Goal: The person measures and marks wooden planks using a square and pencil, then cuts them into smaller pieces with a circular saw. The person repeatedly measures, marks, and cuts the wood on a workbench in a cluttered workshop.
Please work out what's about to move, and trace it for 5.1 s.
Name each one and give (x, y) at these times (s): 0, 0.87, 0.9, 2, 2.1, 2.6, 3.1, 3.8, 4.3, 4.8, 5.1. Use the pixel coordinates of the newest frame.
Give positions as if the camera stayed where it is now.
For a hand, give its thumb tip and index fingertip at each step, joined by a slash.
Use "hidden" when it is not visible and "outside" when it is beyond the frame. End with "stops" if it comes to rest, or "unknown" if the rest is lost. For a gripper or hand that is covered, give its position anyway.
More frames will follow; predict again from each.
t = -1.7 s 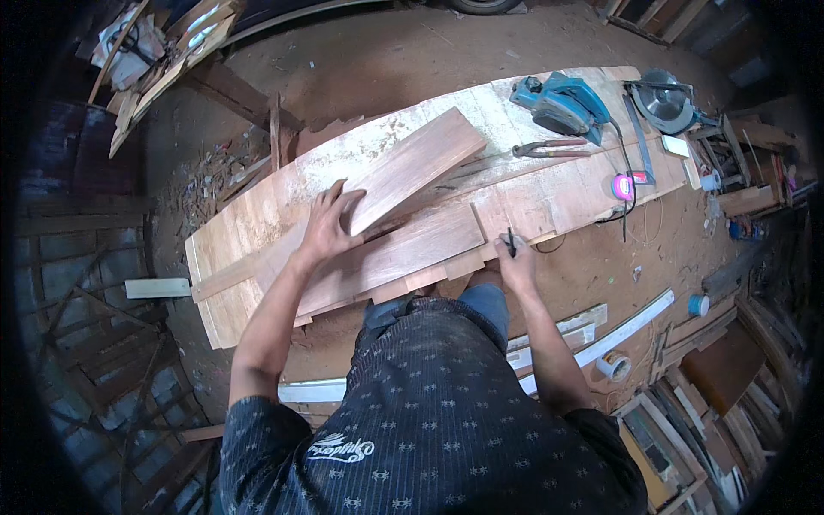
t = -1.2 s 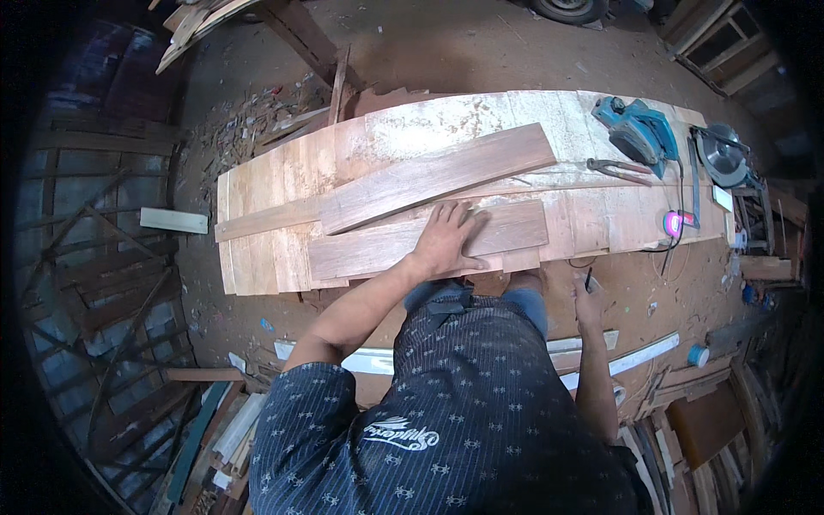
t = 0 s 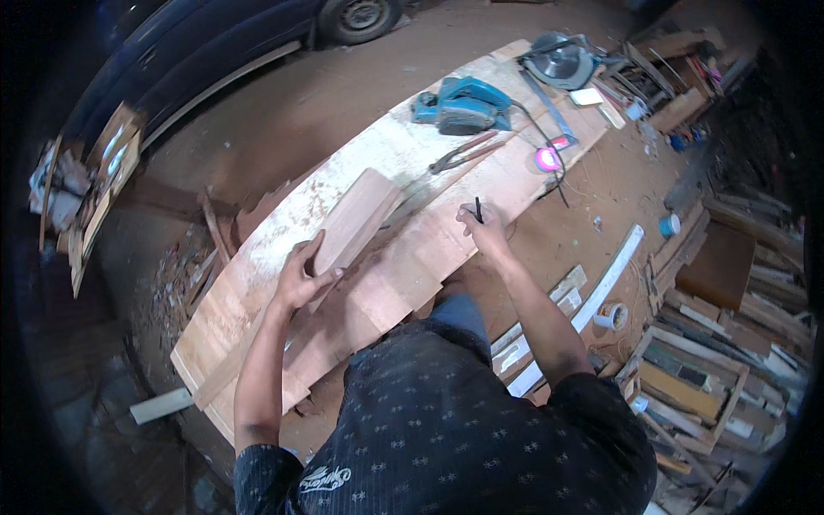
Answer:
reddish wooden plank: (330, 252) (325, 260) (324, 261) (335, 264) (327, 263) (311, 275) (326, 261) stops
dark pencil: (479, 212) (553, 155) (550, 154) (571, 207) (545, 218) (447, 265) (429, 194) (407, 180) (411, 184) (405, 185) (392, 186)
metal try square with red handle: (555, 116) (555, 116) (555, 116) (565, 138) (534, 142) (430, 230) (342, 202) (358, 222) (356, 207) (353, 204) (351, 203)
left hand: (340, 276)/(321, 234) (349, 274)/(328, 246) (349, 276)/(332, 248) (333, 283)/(337, 246) (327, 262)/(331, 238) (351, 252)/(345, 231) (318, 206)/(318, 210) (333, 226)/(328, 225) (340, 218)/(334, 217) stops
right hand: (460, 212)/(459, 211) (550, 143)/(560, 152) (546, 141)/(557, 151) (566, 178)/(568, 176) (535, 185)/(537, 180) (416, 247)/(422, 237) (405, 170)/(399, 185) (411, 150)/(396, 173) (420, 167)/(409, 179) (408, 171)/(401, 188) (390, 176)/(389, 191)

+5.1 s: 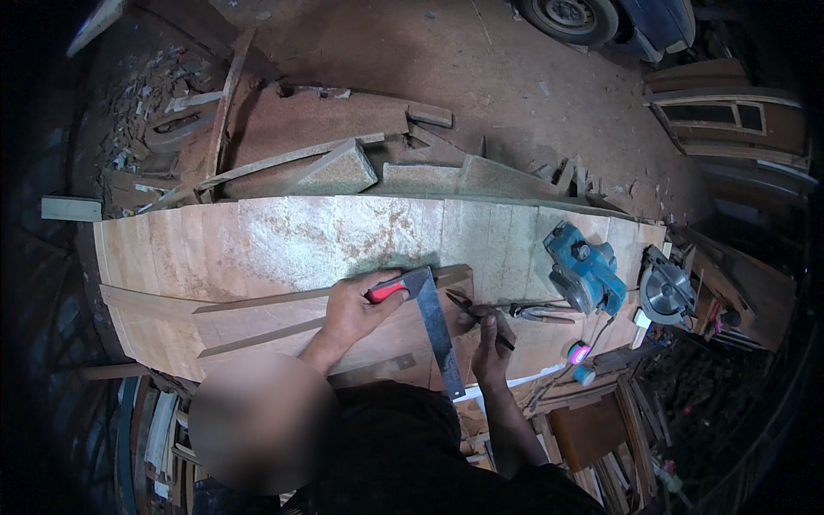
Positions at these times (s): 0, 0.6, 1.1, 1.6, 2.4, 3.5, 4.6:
dark pencil: (480, 321) (473, 319) (474, 320) (475, 323) (468, 319) (459, 279) (523, 331)
metal try square with red handle: (431, 309) (429, 313) (429, 311) (429, 310) (430, 310) (426, 303) (456, 302)
left hand: (404, 297)/(396, 276) (400, 297)/(392, 278) (398, 295)/(390, 277) (401, 296)/(392, 277) (402, 295)/(395, 276) (395, 277)/(388, 258) (427, 278)/(418, 260)
right hand: (489, 316)/(470, 312) (472, 314)/(465, 307) (474, 315)/(466, 309) (479, 318)/(466, 310) (464, 316)/(460, 306) (444, 277)/(444, 269) (519, 323)/(510, 322)

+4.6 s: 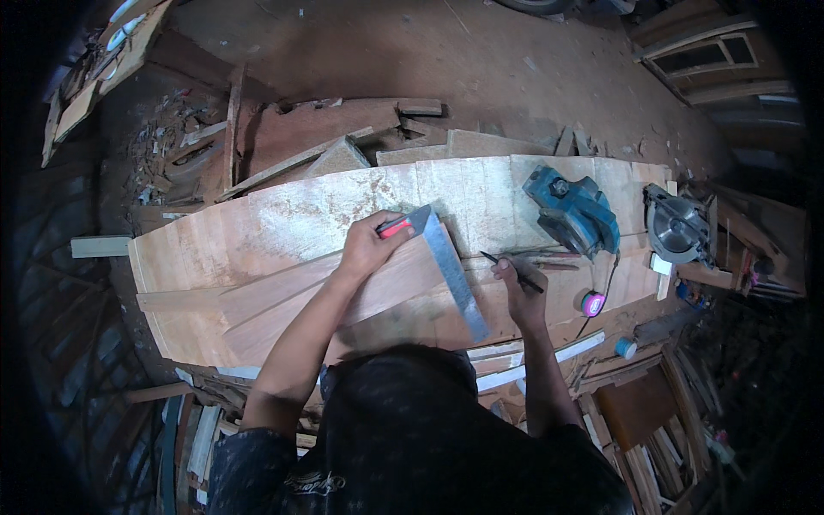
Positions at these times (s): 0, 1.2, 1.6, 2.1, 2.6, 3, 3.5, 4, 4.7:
reddish wooden plank: (345, 296) (345, 296) (345, 296) (345, 296) (345, 296) (326, 282) (282, 263) (306, 253) (346, 262)
dark pencil: (511, 272) (475, 253) (490, 289) (452, 199) (484, 316) (470, 371) (484, 401) (478, 363) (445, 339)
metal try square with red handle: (443, 254) (440, 251) (443, 255) (440, 252) (473, 292) (470, 340) (488, 376) (484, 321) (442, 296)
left hand: (410, 233)/(402, 220) (410, 239)/(402, 226) (409, 235)/(400, 221) (405, 228)/(398, 216) (426, 335)/(423, 311) (342, 308)/(324, 252) (270, 258)/(260, 226) (263, 259)/(286, 259) (368, 274)/(368, 223)
right hand: (504, 263)/(498, 265) (458, 248)/(460, 241) (475, 287)/(476, 278) (437, 204)/(441, 206) (452, 322)/(447, 314) (440, 380)/(448, 367) (472, 394)/(476, 388) (467, 352)/(464, 344) (434, 332)/(433, 320)

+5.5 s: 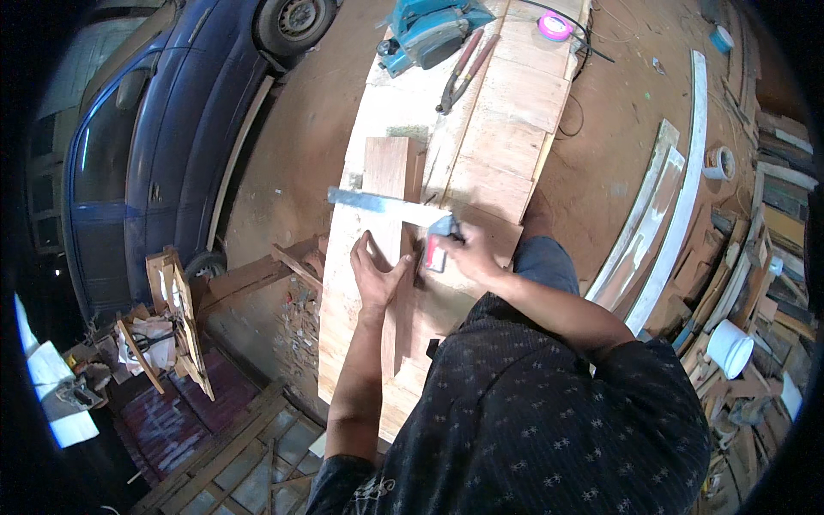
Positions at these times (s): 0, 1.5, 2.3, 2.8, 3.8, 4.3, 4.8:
reddish wooden plank: (384, 247) (399, 216) stops
dark pencil: (458, 233) (451, 216) (454, 216) (456, 156) (356, 156) (440, 159) (537, 160)
metal try square with red handle: (406, 212) (397, 193) (397, 190) (396, 189) (394, 190) (394, 188) (472, 101)
left hand: (408, 259)/(364, 234) (441, 245)/(412, 201) unknown
right hand: (435, 240)/(438, 238) (428, 218)/(428, 222) (430, 220)/(429, 221) (452, 139)/(445, 161) (355, 168)/(376, 162) (419, 159)/(430, 158) (511, 142)/(511, 135)

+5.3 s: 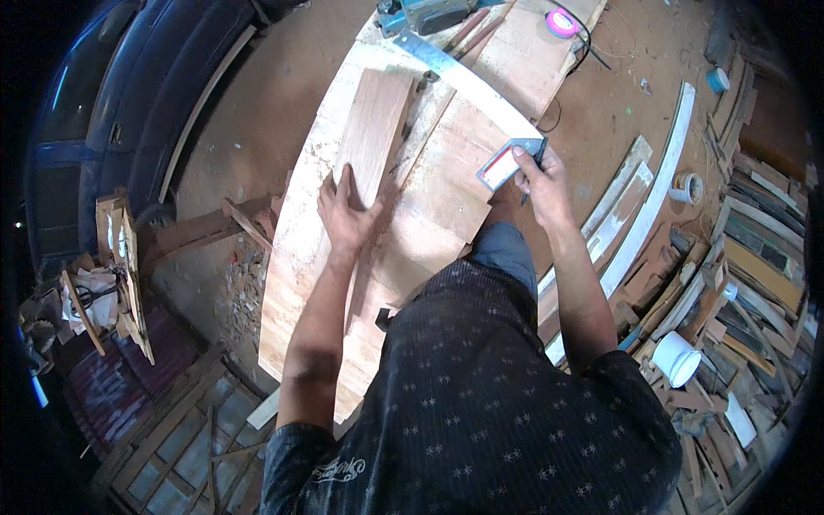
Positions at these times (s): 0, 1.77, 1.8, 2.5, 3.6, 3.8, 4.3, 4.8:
reddish wooden plank: (358, 184) (361, 209) (361, 209) (361, 209) (361, 209) (361, 209) (357, 222) (347, 208)
dark pencil: (533, 171) (418, 185) (418, 185) (457, 125) (318, 112) (370, 110) (477, 113) (514, 82)
metal try square with red handle: (489, 106) (359, 162) (359, 162) (359, 160) (351, 157) (349, 160) (411, 98) (455, 67)
left hand: (380, 201)/(345, 165) (403, 216)/(382, 172) (403, 216)/(382, 173) (403, 217)/(384, 172) (404, 213)/(386, 168) (404, 215)/(388, 170) (383, 228)/(332, 198) (354, 225)/(325, 186)
right hand: (515, 150)/(514, 148) (394, 189)/(394, 191) (394, 188)/(393, 190) (447, 111)/(435, 122) (303, 123)/(324, 120) (348, 113)/(358, 112) (451, 111)/(458, 114) (499, 93)/(488, 81)

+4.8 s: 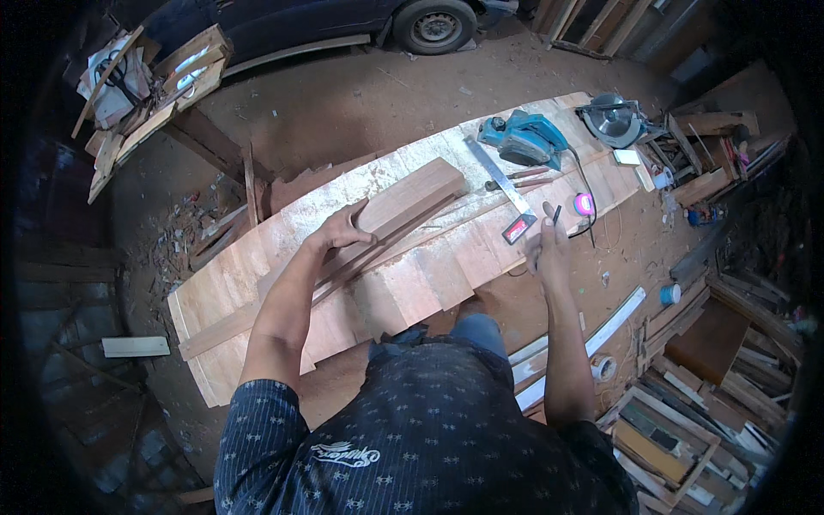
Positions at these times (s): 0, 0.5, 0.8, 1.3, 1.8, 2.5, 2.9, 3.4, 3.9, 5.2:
reddish wooden plank: (373, 254) (373, 254) (373, 254) (373, 254) (373, 254) (380, 273) (371, 279) (366, 270) (377, 267) (377, 267)
reddish wooden plank: (363, 229) (360, 227) (367, 225) (362, 227) (363, 226) (358, 261) (350, 277) (347, 264) (347, 271) (354, 267)
dark pencil: (554, 221) (721, 470) hidden hidden hidden hidden hidden hidden hidden hidden
teal circular saw: (614, 121) (614, 121) (614, 121) (614, 121) (614, 121) (614, 121) (614, 121) (614, 121) (614, 121) (731, 164)
left hand: (372, 243)/(365, 200) (373, 242)/(366, 198) (384, 250)/(367, 199) (372, 254)/(358, 203) (375, 259)/(353, 208) (373, 289)/(333, 248) (366, 301)/(322, 270) (369, 283)/(321, 264) (420, 346)/(386, 351) (364, 293)/(316, 276)
right hand: (544, 222)/(537, 213) (694, 442)/(743, 400) unknown

